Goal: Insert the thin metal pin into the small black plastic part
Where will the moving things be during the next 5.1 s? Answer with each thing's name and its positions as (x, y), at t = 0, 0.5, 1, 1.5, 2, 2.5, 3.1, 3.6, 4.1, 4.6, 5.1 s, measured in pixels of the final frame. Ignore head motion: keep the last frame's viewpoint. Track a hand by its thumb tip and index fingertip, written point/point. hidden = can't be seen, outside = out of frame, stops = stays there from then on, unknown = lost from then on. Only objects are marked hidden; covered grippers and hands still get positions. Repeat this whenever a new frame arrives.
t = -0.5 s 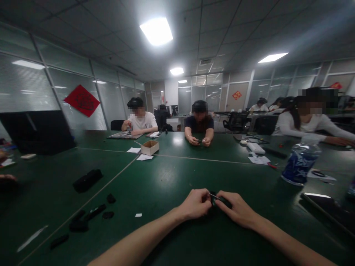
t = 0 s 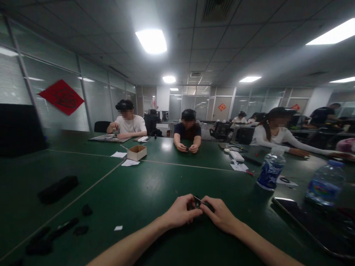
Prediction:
small black plastic part: (196, 202) (187, 194) (186, 190) (187, 195) (187, 193) (191, 195) (189, 194) (188, 196) (187, 198) stops
left hand: (201, 212)/(199, 206) (188, 194)/(190, 191) (188, 188)/(191, 189) (186, 184)/(191, 187) (187, 189)/(192, 188) (192, 193)/(194, 192) (192, 190)/(192, 192) (189, 188)/(192, 197) (190, 190)/(196, 197) (190, 186)/(196, 204) (188, 185)/(195, 202)
right hand: (200, 205)/(200, 210) (200, 206)/(200, 203) (200, 205)/(200, 203) (200, 205)/(200, 203) (200, 204)/(199, 203) (200, 203)/(199, 203) (200, 203)/(199, 204) (200, 205)/(198, 206) (200, 207)/(199, 210) stops

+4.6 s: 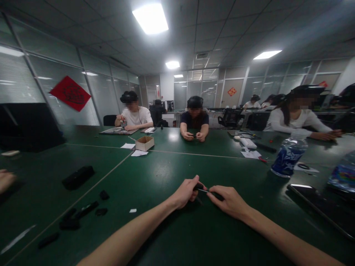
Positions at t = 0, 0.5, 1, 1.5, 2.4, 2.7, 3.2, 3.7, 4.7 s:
left hand: (198, 173)/(205, 190) (197, 173)/(204, 188) (198, 175)/(205, 187) (197, 174)/(204, 188) (199, 176)/(206, 186) (195, 173)/(199, 180) (199, 176)/(203, 182) (199, 177)/(202, 185) (196, 174)/(199, 178)

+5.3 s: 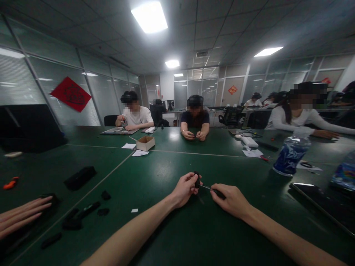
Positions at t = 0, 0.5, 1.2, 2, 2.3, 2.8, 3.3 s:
small black plastic part: (197, 180) (198, 178) (196, 178) (198, 180) (193, 179) (197, 188) hidden
thin metal pin tool with black handle: (214, 191) (213, 191) (213, 190) (218, 182) (219, 180) (227, 170) (223, 172)
left hand: (198, 174)/(200, 177) (200, 178)/(202, 176) (201, 181)/(199, 179) (205, 183)/(202, 181) (200, 181)/(198, 178) (207, 188)/(202, 192) (229, 194)/(218, 194)
right hand: (212, 192)/(210, 193) (212, 192)/(208, 190) (212, 191)/(210, 193) (216, 182)/(214, 185) (217, 180)/(216, 184) (226, 171)/(224, 178) (221, 173)/(220, 179)

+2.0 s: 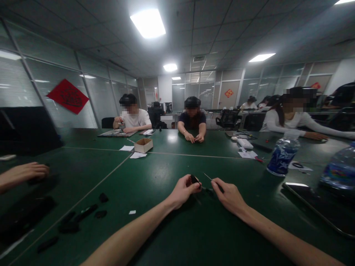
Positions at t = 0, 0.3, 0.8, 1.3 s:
small black plastic part: (195, 181) (190, 180) (194, 188) hidden
thin metal pin tool with black handle: (214, 183) (216, 181) (223, 171) (219, 173)
left hand: (201, 184)/(199, 182) (197, 182)/(195, 179) (204, 188)/(199, 193) (224, 194)/(214, 194)
right hand: (213, 183)/(210, 186) (214, 181)/(212, 185) (221, 171)/(220, 178) (218, 174)/(216, 180)

